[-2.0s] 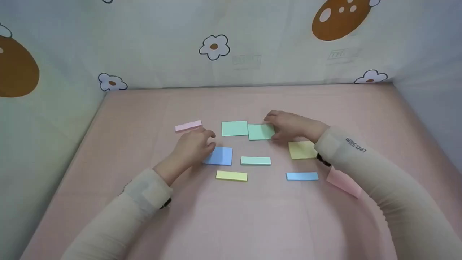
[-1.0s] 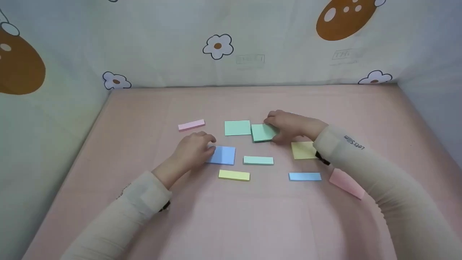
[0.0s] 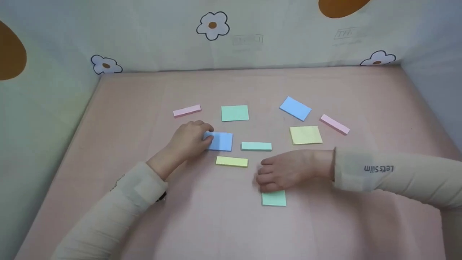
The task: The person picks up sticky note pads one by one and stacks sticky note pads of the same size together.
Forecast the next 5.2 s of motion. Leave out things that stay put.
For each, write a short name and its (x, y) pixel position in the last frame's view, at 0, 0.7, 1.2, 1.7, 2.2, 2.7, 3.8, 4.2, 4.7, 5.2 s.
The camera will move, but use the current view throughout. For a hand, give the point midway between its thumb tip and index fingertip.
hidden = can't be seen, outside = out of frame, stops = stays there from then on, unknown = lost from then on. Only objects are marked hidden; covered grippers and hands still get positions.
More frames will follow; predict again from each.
green sticky note pad: (274, 191) (271, 186) (270, 175) (270, 171) stops
right hand: (265, 186) (264, 182) (265, 166) (264, 164) (263, 163) (263, 162) (273, 131) (308, 109) (296, 113) (299, 115)

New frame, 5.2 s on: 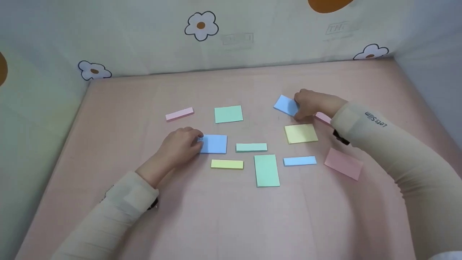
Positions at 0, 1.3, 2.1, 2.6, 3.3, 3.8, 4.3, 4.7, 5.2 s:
blue sticky note pad: (289, 106) (265, 129) (268, 129) (268, 129) (257, 121) (255, 126) stops
left hand: (198, 141) (204, 139) (263, 128) (262, 132) (254, 129) (255, 128) (256, 125) (256, 124) (218, 121)
right hand: (294, 113) (268, 131) (283, 115) (287, 113) (288, 114) (287, 115) (284, 116) (281, 118) (255, 125)

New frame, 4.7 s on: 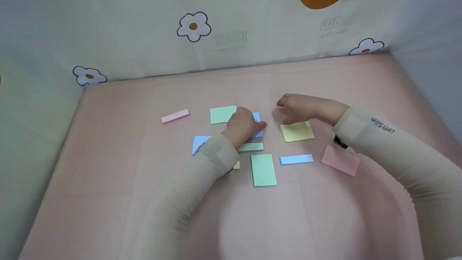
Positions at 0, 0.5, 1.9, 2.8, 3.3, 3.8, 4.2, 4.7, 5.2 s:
blue sticky note pad: (252, 125) (252, 125) (258, 124) (266, 169) stops
left hand: (253, 123) (214, 122) (200, 138) (202, 140) stops
right hand: (277, 116) (251, 125) (253, 129) (260, 172) (259, 173) (260, 173) (258, 172) (258, 173) (265, 165)

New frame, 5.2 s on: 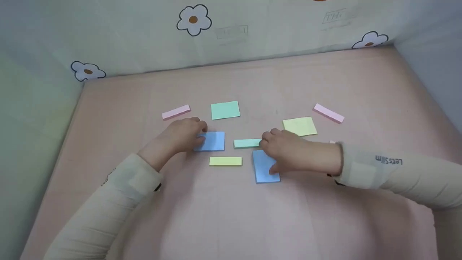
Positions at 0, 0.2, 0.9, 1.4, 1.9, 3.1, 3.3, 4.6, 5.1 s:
left hand: (203, 138) (218, 145) (246, 150) (250, 149) (248, 150) (242, 166) (244, 167) (245, 169) (241, 164)
right hand: (267, 161) (275, 149) (275, 153) (275, 152) (275, 152) (283, 167) (281, 168) (281, 165) (309, 114)

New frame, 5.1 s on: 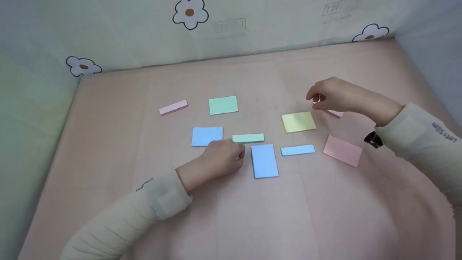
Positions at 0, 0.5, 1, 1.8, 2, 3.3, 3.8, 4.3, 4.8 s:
yellow sticky note pad: (299, 122) (299, 123) (298, 122) (296, 125) (294, 125) (295, 125) (289, 124) stops
left hand: (240, 159) (245, 157) (255, 165) stops
right hand: (307, 109) (296, 125) (295, 124) (292, 126) (291, 124) (291, 128) (288, 125) (285, 126) (284, 126)

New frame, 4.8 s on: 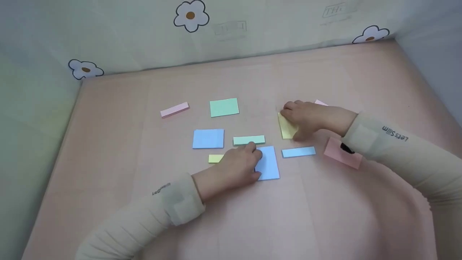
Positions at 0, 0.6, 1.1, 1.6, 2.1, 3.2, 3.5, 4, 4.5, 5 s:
yellow sticky note pad: (290, 126) (290, 125) (290, 126) (290, 126) (290, 126) (269, 157) (266, 160) stops
left hand: (256, 166) (258, 165) (246, 153) (236, 151) (234, 152) (227, 151) stops
right hand: (285, 128) (284, 128) (285, 128) (283, 128) (282, 126) (265, 157) (260, 163) stops

